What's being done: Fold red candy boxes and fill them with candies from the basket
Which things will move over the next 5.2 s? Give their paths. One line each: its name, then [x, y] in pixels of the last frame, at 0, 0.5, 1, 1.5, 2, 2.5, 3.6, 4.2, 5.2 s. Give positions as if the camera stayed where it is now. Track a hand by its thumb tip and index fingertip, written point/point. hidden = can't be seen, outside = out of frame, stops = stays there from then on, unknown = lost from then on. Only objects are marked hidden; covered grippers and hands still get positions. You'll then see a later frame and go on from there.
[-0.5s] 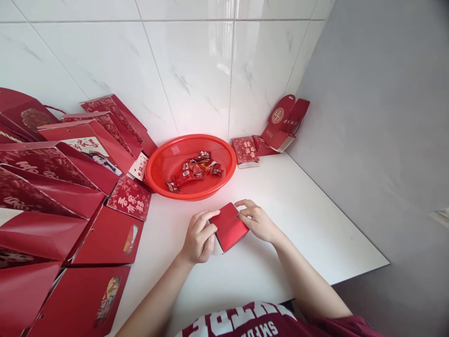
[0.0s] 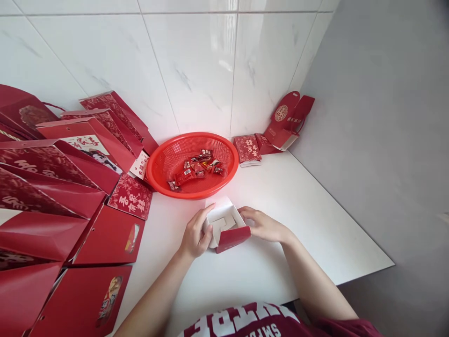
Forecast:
left hand: [212, 225]/[214, 206] [210, 222]/[214, 207] [213, 227]/[221, 216] [220, 251]/[222, 213] [228, 252]/[206, 197] [226, 248]/[207, 198] [222, 253]/[203, 202] [220, 257]/[206, 202] [221, 251]/[207, 201]
right hand: [239, 229]/[239, 229] [235, 232]/[229, 203] [238, 239]/[224, 214] [235, 251]/[228, 233] [229, 248]/[234, 194] [227, 245]/[232, 194] [212, 178]/[206, 163] [185, 187]/[176, 175] [203, 187]/[191, 170]

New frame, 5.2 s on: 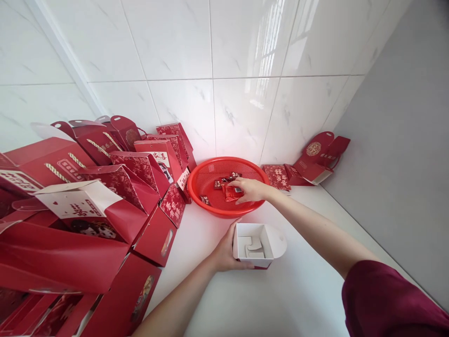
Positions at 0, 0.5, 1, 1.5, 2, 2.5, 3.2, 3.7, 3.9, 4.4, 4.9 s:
small red candy box: [254, 245] [254, 247] [254, 245] [253, 243] [244, 237] [244, 239] [243, 236] stops
red candy with white round label: [205, 199] [205, 199] [210, 201] [234, 188] [268, 190] [247, 216] [237, 239] stops
right hand: [237, 204]/[228, 186] [199, 200]/[200, 195] [197, 200]/[199, 198] [231, 190]/[228, 190] [266, 192]/[263, 189] [254, 221]/[261, 217] [257, 197]/[256, 202] [240, 188]/[242, 185] [238, 188]/[239, 184] [240, 195]/[244, 193] [244, 193]/[247, 189]

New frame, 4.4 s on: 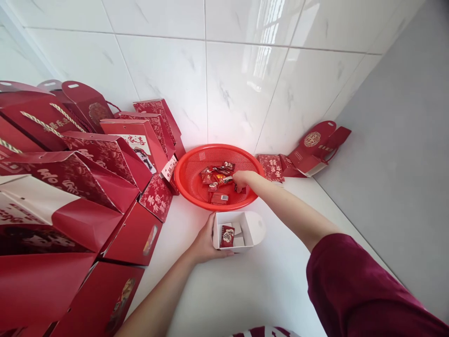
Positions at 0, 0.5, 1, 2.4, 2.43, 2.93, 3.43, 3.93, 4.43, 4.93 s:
red and black wrapped candy: [239, 185] [241, 184] [273, 199] [235, 234] stops
right hand: [232, 187]/[236, 185] [238, 189]/[241, 185] [270, 205]/[272, 201] [254, 217]/[252, 217] [254, 216]/[251, 215] [226, 195]/[224, 198] [212, 194]/[213, 189] [220, 190]/[221, 185] stops

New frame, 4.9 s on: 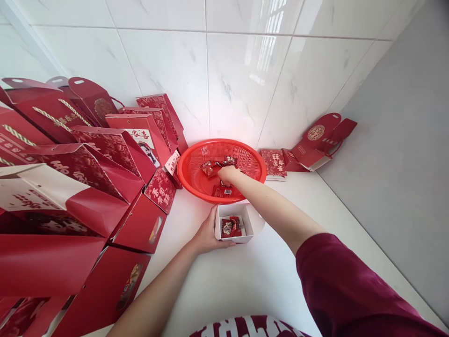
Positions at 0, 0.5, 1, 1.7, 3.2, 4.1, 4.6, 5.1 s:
small red candy box: [234, 224] [234, 226] [236, 235] stops
red candy with white label and black character: [223, 178] [232, 170] [235, 191] [242, 193] [239, 198] [238, 229] stops
left hand: [236, 246]/[225, 205] [236, 248]/[225, 202] [211, 217]/[207, 200] [243, 187]/[245, 198] [227, 188]/[223, 195] [216, 179]/[214, 182] [219, 166]/[217, 162] [220, 166]/[218, 165]
right hand: [222, 186]/[223, 182] [225, 177]/[231, 174] [248, 182]/[246, 190] [260, 183]/[259, 191] [249, 205]/[255, 201] [242, 188]/[245, 192] [237, 199]/[247, 196] [239, 200]/[248, 197]

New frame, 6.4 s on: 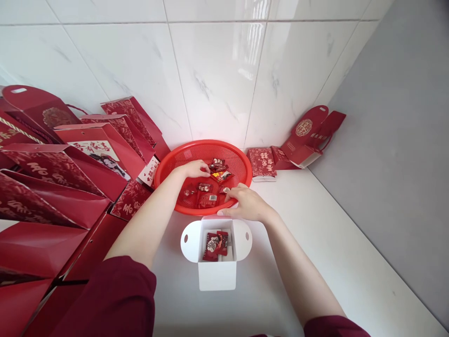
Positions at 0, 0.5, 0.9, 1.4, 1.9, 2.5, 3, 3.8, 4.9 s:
small red candy box: [217, 252] [217, 252] [217, 252] [217, 252] [222, 261] [221, 263] [220, 263] [226, 285] [226, 285]
red packet with yellow characters: [208, 200] [208, 200] [208, 200] [208, 200] [211, 198] [229, 231] [233, 245] [249, 229] [234, 236]
left hand: [212, 178]/[211, 175] [209, 165]/[208, 159] [196, 198]/[201, 197] [186, 234]/[185, 224] [196, 265]/[196, 232] [192, 249]/[194, 229] [191, 245]/[195, 228] [232, 252]/[228, 249] [222, 261]/[227, 256]
right hand: [218, 213]/[228, 207] [223, 211]/[227, 203] [240, 214]/[236, 213] [209, 200]/[212, 196] [206, 196]/[207, 190] [243, 229]/[235, 228] [245, 246]/[243, 242] [251, 237]/[256, 228] [242, 239]/[241, 229]

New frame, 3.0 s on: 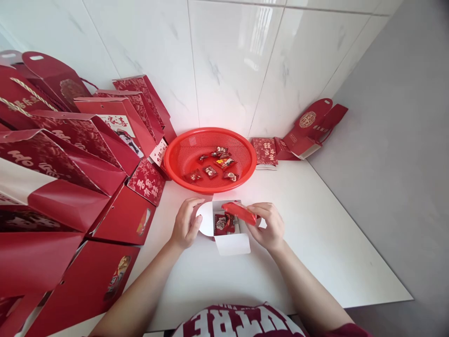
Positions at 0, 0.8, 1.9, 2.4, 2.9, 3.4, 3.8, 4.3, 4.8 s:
small red candy box: [229, 227] [239, 234] [239, 234] [239, 234] [239, 234] [239, 234] [234, 232] [238, 235] [238, 233]
red packet with yellow characters: [241, 213] [255, 200] [243, 205] [232, 229] [232, 234] [232, 234] [232, 234] [232, 234] hidden
left hand: [200, 215]/[204, 202] [236, 223]/[233, 221] [230, 227]/[233, 224] [205, 180]/[201, 174] [220, 180]/[215, 171] [186, 196]/[191, 190] [207, 225]/[211, 207] [217, 247]/[223, 217] [220, 236]/[222, 223]
right hand: [249, 216]/[249, 210] [255, 209]/[259, 202] [247, 210]/[247, 202] [237, 233]/[233, 228] [251, 212]/[245, 213] [261, 209]/[254, 199] [246, 253]/[240, 200] [240, 236]/[236, 202] [243, 221]/[245, 206]

